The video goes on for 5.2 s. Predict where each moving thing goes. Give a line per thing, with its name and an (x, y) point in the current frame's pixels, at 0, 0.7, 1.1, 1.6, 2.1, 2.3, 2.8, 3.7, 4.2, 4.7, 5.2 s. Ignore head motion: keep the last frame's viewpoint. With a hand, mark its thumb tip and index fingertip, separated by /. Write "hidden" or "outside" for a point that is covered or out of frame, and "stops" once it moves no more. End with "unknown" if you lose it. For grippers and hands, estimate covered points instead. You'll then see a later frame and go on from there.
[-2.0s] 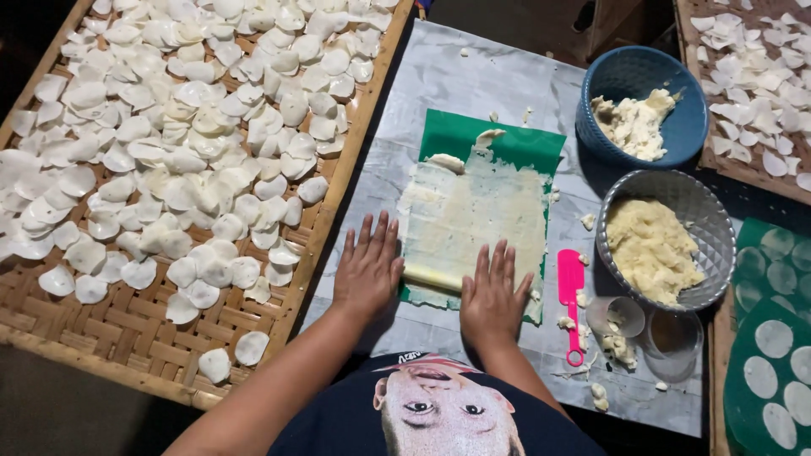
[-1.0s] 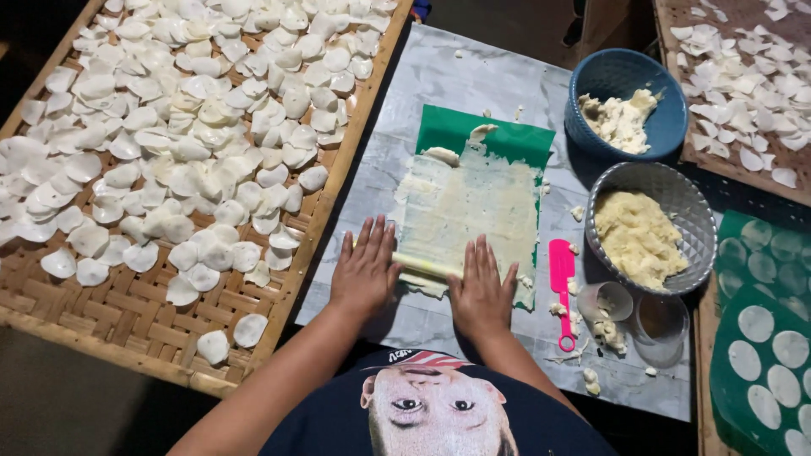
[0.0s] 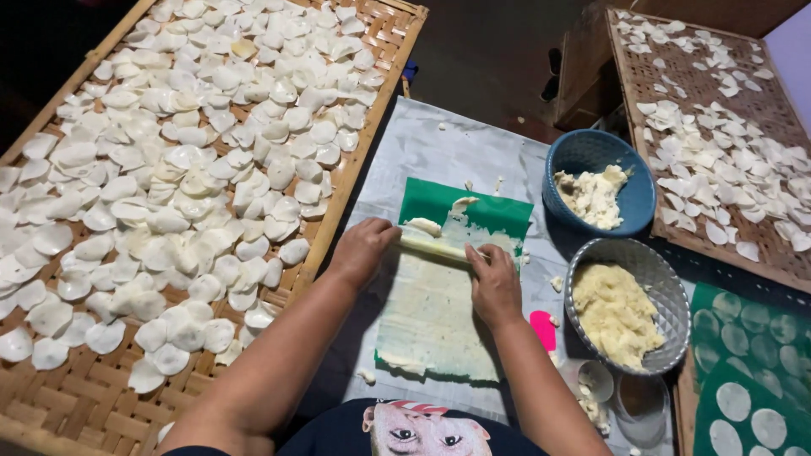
pale yellow rolling pin: (433, 247) (429, 231) (431, 224) (436, 248) (439, 247) (444, 222) (437, 236) (438, 239) (440, 245) (435, 255) (434, 252)
left hand: (395, 243)/(400, 231) (408, 228)/(405, 194) (412, 213)/(403, 180) (427, 211)/(432, 206) (424, 223)/(433, 199) (426, 195)/(431, 175) (414, 225)/(416, 194) (414, 222)/(409, 189) (416, 235)/(412, 202) (409, 255)/(404, 221) (407, 249)/(404, 213)
right hand: (475, 269)/(464, 248) (454, 239)/(479, 219) (454, 224)/(477, 201) (451, 262)/(453, 238) (456, 258)/(451, 240) (460, 234)/(453, 216) (447, 259)/(444, 233) (443, 248)/(464, 218) (438, 267)/(465, 235) (430, 286)/(459, 252) (438, 277)/(459, 244)

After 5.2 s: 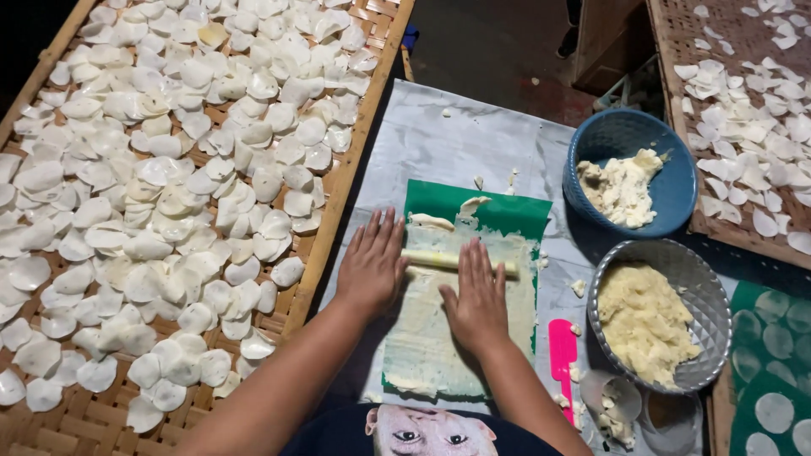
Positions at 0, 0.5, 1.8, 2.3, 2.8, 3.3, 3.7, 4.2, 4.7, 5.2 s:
pale yellow rolling pin: (437, 258) (430, 269) (429, 268) (430, 254) (429, 270) (431, 273) (429, 284) stops
left hand: (407, 258)/(402, 219) (391, 265)/(396, 242) (394, 259)/(384, 225) (401, 220)/(385, 191) (395, 263)/(384, 226) (397, 253)/(387, 221) (394, 276)/(384, 239) (395, 286)/(387, 247) stops
right hand: (442, 284)/(463, 247) (457, 283)/(448, 261) (450, 270)/(474, 240) (455, 235)/(481, 205) (446, 281)/(471, 248) (447, 267)/(470, 241) (444, 285)/(461, 253) (416, 272)/(412, 261) (416, 272)/(419, 266) (552, 396)/(559, 387)

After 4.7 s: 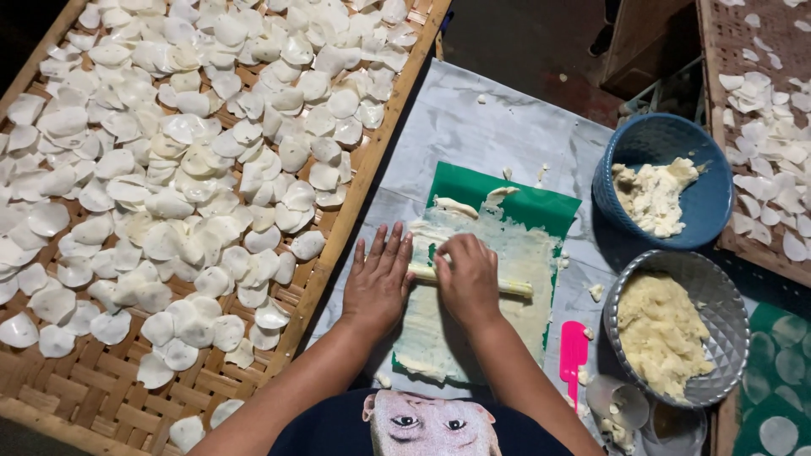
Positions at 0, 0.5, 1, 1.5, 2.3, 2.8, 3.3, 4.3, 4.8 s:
pale yellow rolling pin: (447, 277) (452, 273) (444, 274) (449, 271) (450, 250) (447, 270) (451, 247) (457, 243) (461, 220)
left hand: (414, 275)/(410, 236) (412, 269)/(410, 236) (404, 274)/(411, 264) (427, 261)/(419, 223) (436, 210)/(422, 171) (409, 258)/(413, 231) (428, 212)/(415, 175) (435, 212)/(426, 172) (446, 194)/(433, 163)
right hand: (437, 261)/(440, 256) (557, 399)/(565, 391) (466, 290)/(462, 269) (469, 262)/(487, 231) (468, 222)/(498, 193) (464, 285)/(459, 265) (482, 227)/(496, 199) (485, 234)/(512, 205) (482, 209)/(513, 186)

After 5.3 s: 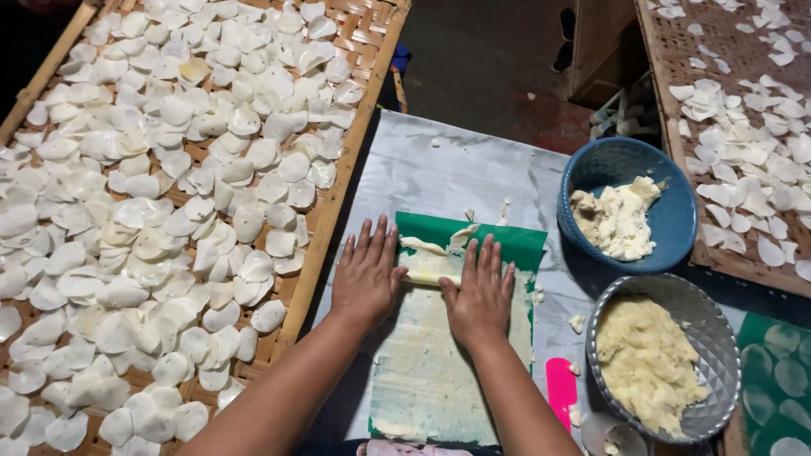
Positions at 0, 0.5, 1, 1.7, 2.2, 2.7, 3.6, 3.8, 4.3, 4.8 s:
pale yellow rolling pin: (428, 279) (432, 267) (431, 249) (424, 304) (438, 316) (419, 369) (441, 428) (549, 389) (538, 438) (559, 396)
green sheet with flattened dough: (455, 327) (455, 327) (455, 327) (455, 327) (455, 327) (455, 327) (455, 327) (455, 327) (455, 327) (491, 318)
left hand: (407, 266)/(393, 227) (420, 237)/(401, 198) (424, 201)/(401, 169) (412, 310)/(399, 264) (405, 288)/(393, 255) (402, 382)/(393, 335) (435, 443)/(417, 388) (392, 445)/(370, 399) (402, 282)/(398, 251) (420, 221)/(436, 202)
right hand: (442, 278)/(473, 242) (446, 248)/(484, 213) (451, 207)/(482, 175) (439, 322)/(473, 282) (488, 312)/(491, 302) (446, 391)/(471, 347) (480, 451)/(479, 433) (552, 455)/(565, 444) outside (526, 421)/(525, 432)

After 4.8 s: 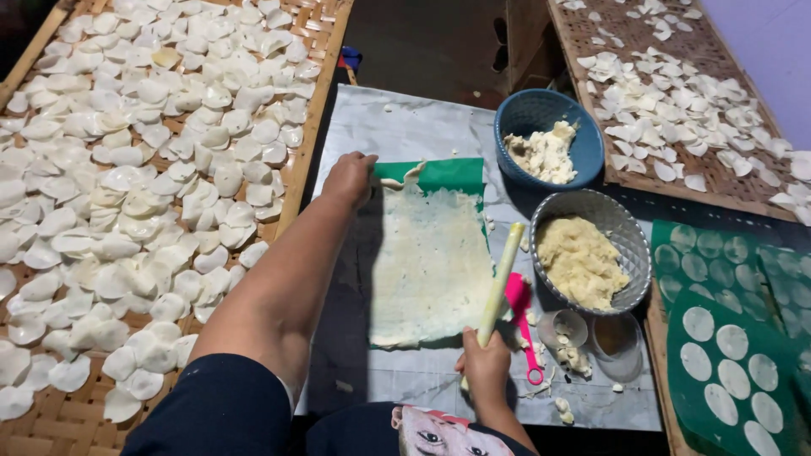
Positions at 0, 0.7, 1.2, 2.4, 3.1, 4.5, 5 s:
pale yellow rolling pin: (493, 305) (511, 288) (511, 292) (495, 231) (399, 298) (358, 313) (355, 337)
green sheet with flattened dough: (430, 250) (416, 253) (421, 254) (424, 268) (418, 273) (432, 270) (432, 270)
left hand: (363, 178)/(374, 161) (353, 298)/(349, 259) (359, 232)/(359, 222) (330, 328)/(332, 314) (331, 328)/(327, 316) (330, 301)/(317, 266) (323, 311)/(326, 288)
right hand: (468, 331)/(469, 342) (484, 311)/(483, 316) (484, 316)/(485, 321) (492, 270)/(504, 253) (414, 331)/(416, 302) (384, 293)/(400, 261) (367, 353)/(367, 331)

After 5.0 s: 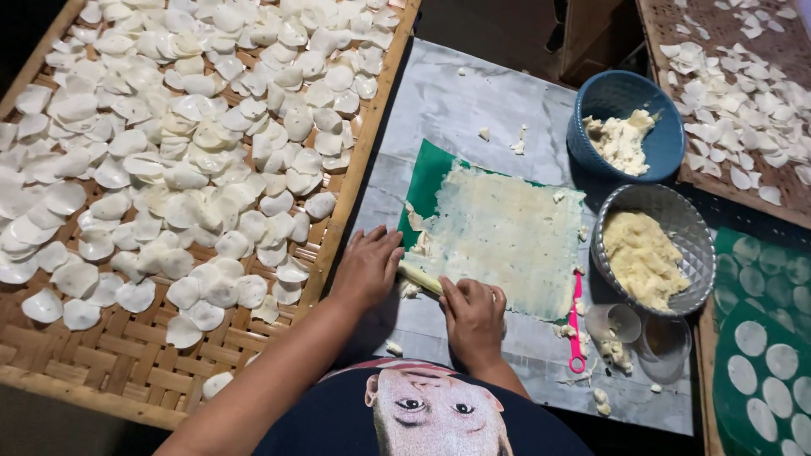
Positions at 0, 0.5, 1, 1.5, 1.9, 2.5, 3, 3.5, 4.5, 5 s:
pale yellow rolling pin: (428, 282) (452, 266) (437, 279) (438, 287) (439, 252) (431, 262) (428, 269) (434, 279) stops
left hand: (403, 252)/(403, 232) (416, 233)/(415, 209) (413, 240)/(398, 203) (411, 261)/(391, 223) (410, 213)/(405, 177) (405, 235)/(395, 200) (404, 244)/(387, 211) (420, 289)/(404, 248) (368, 283)/(374, 259) (408, 232)/(401, 201)
right hand: (437, 299)/(440, 278) (458, 277)/(448, 251) (463, 267)/(472, 235) (448, 296)/(449, 260) (451, 265)/(441, 241) (451, 248)/(462, 218) (444, 262)/(456, 231) (441, 295)/(440, 269) (459, 289)/(456, 268) (445, 287)/(438, 267)

